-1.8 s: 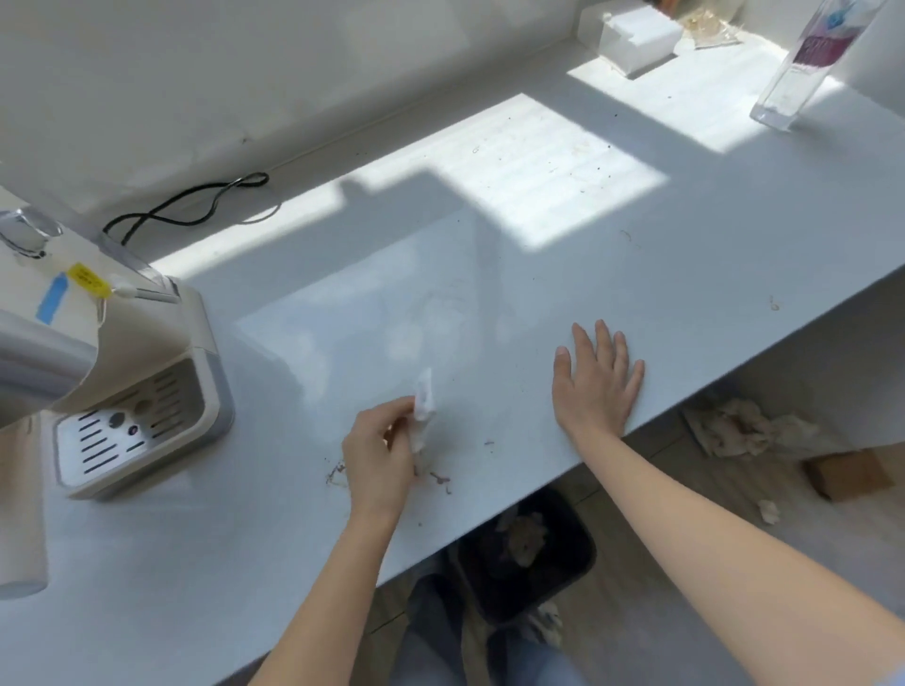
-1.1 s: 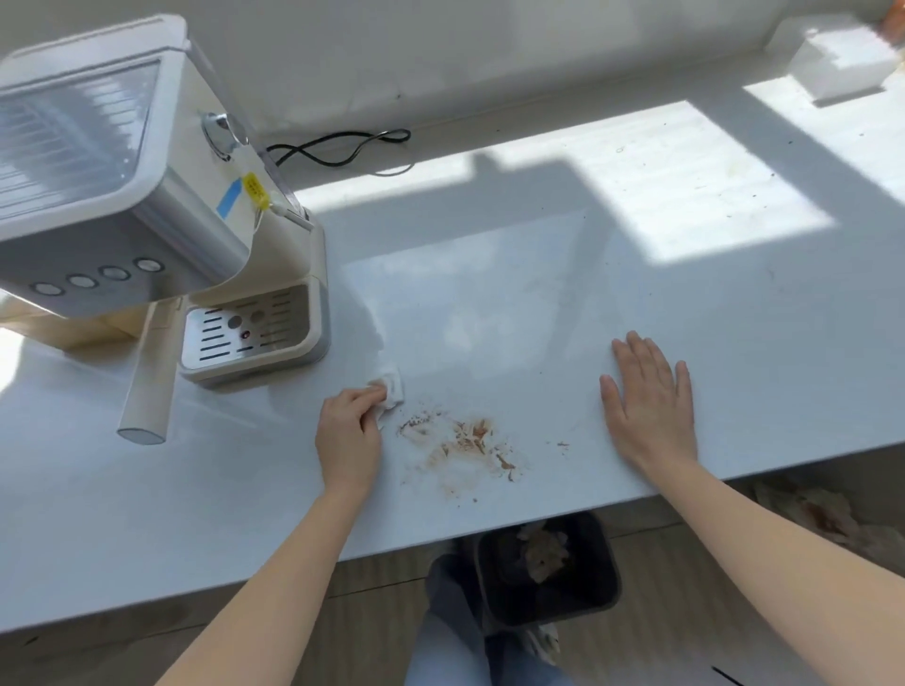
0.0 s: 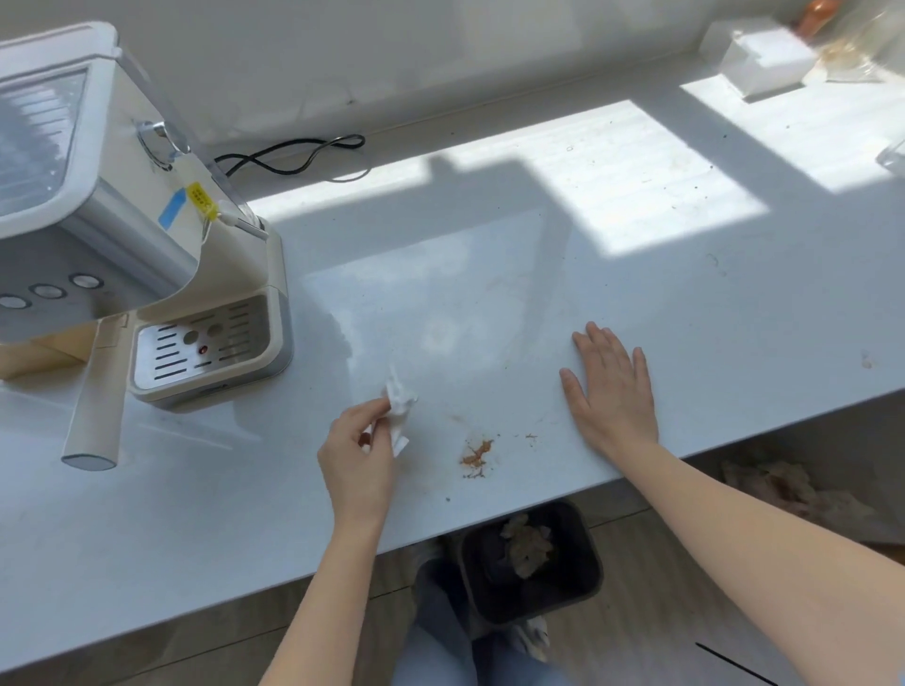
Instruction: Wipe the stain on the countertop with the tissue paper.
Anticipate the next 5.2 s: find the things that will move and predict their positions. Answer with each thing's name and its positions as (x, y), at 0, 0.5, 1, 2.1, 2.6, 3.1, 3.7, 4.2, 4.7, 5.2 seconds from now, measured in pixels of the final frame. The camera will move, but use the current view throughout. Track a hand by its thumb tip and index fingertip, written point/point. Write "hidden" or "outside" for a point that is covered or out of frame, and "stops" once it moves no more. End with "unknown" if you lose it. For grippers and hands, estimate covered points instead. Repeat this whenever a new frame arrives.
crumpled white tissue paper: (397, 412) (363, 436) (478, 470) (460, 457) (431, 381) (538, 450) (366, 402) (478, 428) (461, 378) (510, 475)
left hand: (383, 419)/(394, 404) (351, 464)/(362, 448) (456, 499)/(479, 479) (432, 534)/(463, 474) (410, 402)/(424, 376) (490, 447)/(532, 445) (347, 423)/(362, 400) (453, 461)/(473, 435) (438, 392)/(456, 375) (461, 486)/(497, 476)

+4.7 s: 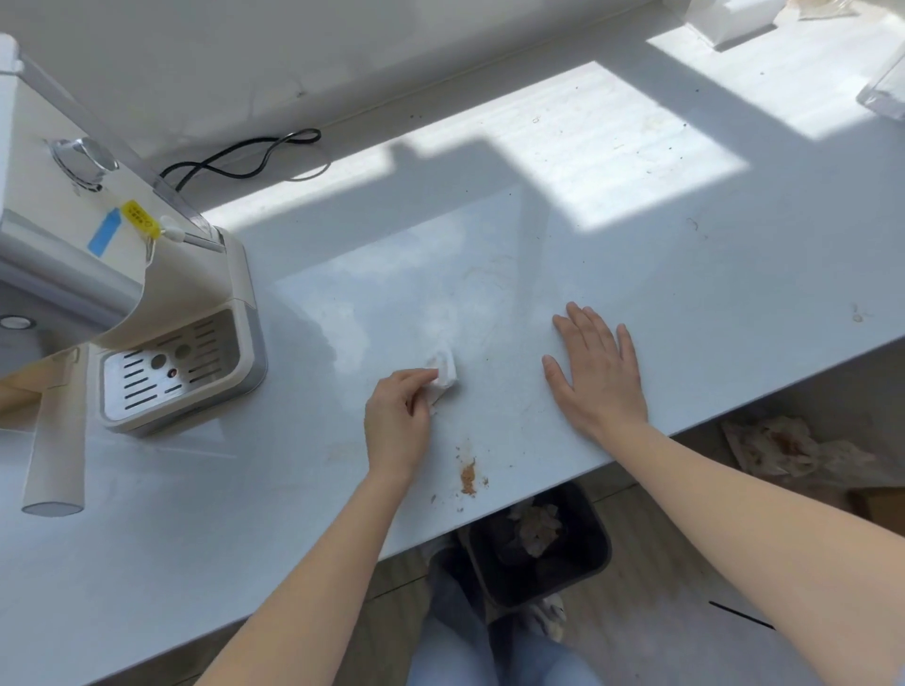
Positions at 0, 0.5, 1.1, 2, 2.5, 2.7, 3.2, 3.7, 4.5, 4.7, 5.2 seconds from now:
crumpled white tissue paper: (441, 375) (500, 470) (392, 444) (450, 473) (495, 422) (506, 456) (402, 425) (445, 399) (354, 388) (468, 405) (263, 433)
left hand: (419, 392)/(436, 372) (451, 486)/(486, 473) (383, 461)/(389, 441) (438, 484)/(442, 446) (450, 426)/(487, 427) (458, 451)/(495, 457) (385, 432)/(405, 416) (431, 427)/(442, 408) (343, 419)/(355, 392) (448, 452)/(469, 415) (248, 464)/(257, 428)

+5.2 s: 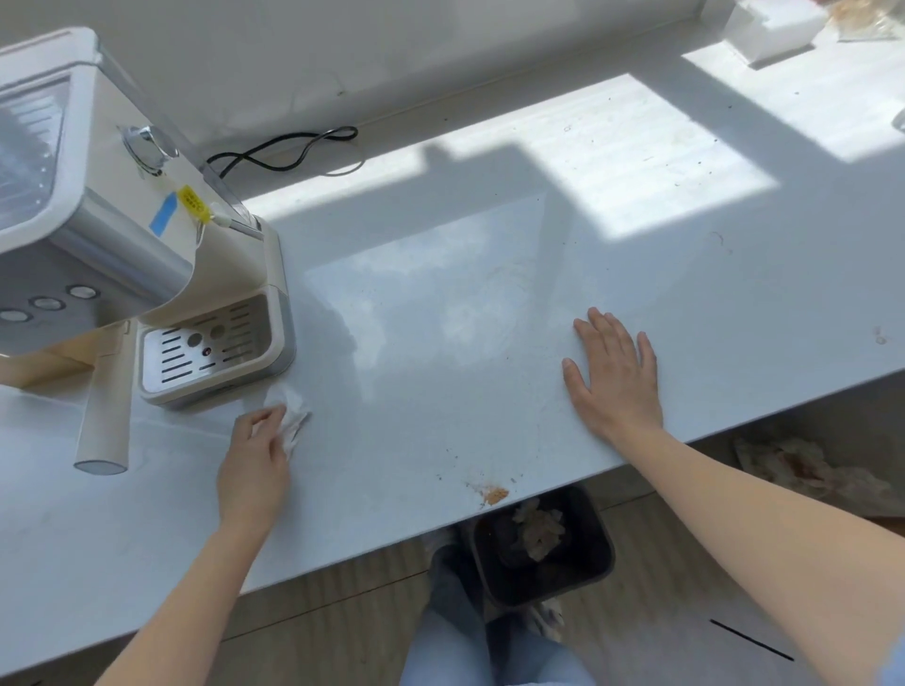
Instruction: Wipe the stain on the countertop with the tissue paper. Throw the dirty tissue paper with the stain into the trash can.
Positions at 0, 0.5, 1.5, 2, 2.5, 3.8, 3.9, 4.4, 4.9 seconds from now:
crumpled white tissue paper: (288, 414) (485, 425) (486, 472) (486, 470) (491, 469) (501, 503) (500, 500) (494, 507) (496, 516)
left hand: (273, 443)/(282, 409) (476, 474)/(487, 432) (478, 465)/(487, 438) (481, 465)/(490, 446) (503, 500)/(490, 444) (503, 500)/(499, 488) (502, 499)/(491, 484) (485, 510)/(484, 496) (497, 518)/(481, 513)
right hand: (573, 359)/(583, 319) (572, 360)/(583, 319) (479, 501)/(477, 422) (473, 506)/(476, 428) (488, 506)/(479, 431) (515, 508)/(501, 481) (513, 507)/(498, 477) (513, 506)/(503, 488) (520, 503)/(508, 503)

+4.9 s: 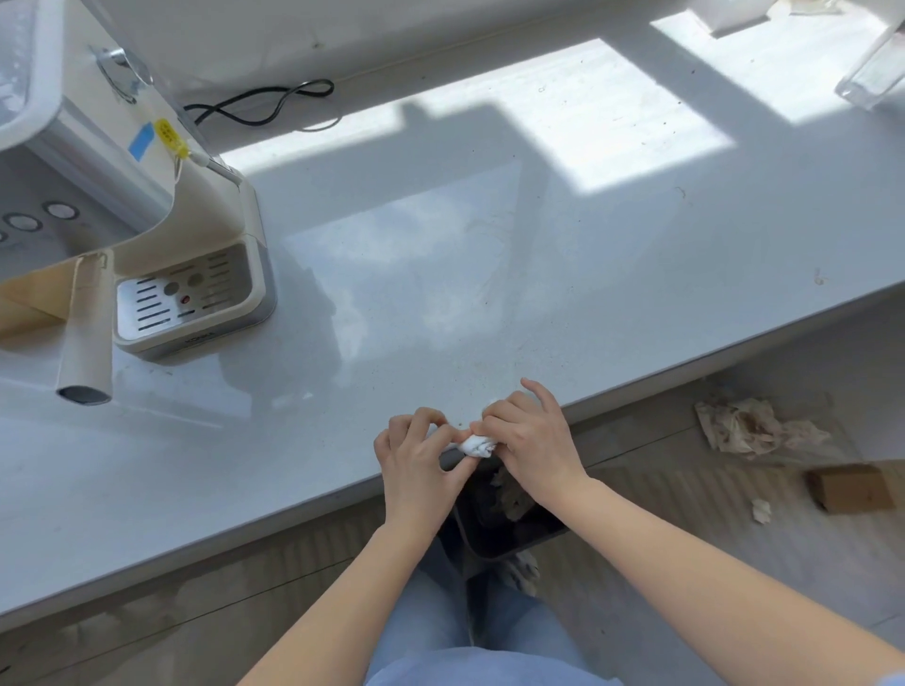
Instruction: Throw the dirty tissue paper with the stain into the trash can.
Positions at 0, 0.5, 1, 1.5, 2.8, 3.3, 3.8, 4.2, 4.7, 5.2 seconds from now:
crumpled white tissue paper: (477, 447) (490, 479) (456, 441) (455, 420) (427, 435) (413, 440) (536, 349) (411, 435) (530, 461) (556, 518)
left hand: (478, 449)/(463, 444) (494, 486)/(485, 485) (454, 448)/(454, 451) (461, 416)/(465, 452) (386, 403)/(376, 362) (380, 397)/(377, 364) (390, 406)/(377, 367) (377, 399)/(378, 369) (531, 472)/(531, 439) (558, 506)/(560, 505)
right hand: (499, 435)/(488, 434) (513, 470)/(501, 475) (467, 442)/(456, 427) (465, 436)/(452, 402) (454, 460)/(430, 423) (434, 463)/(401, 428) (536, 356)/(532, 334) (426, 438)/(406, 427) (528, 469)/(524, 450) (561, 516)/(557, 512)

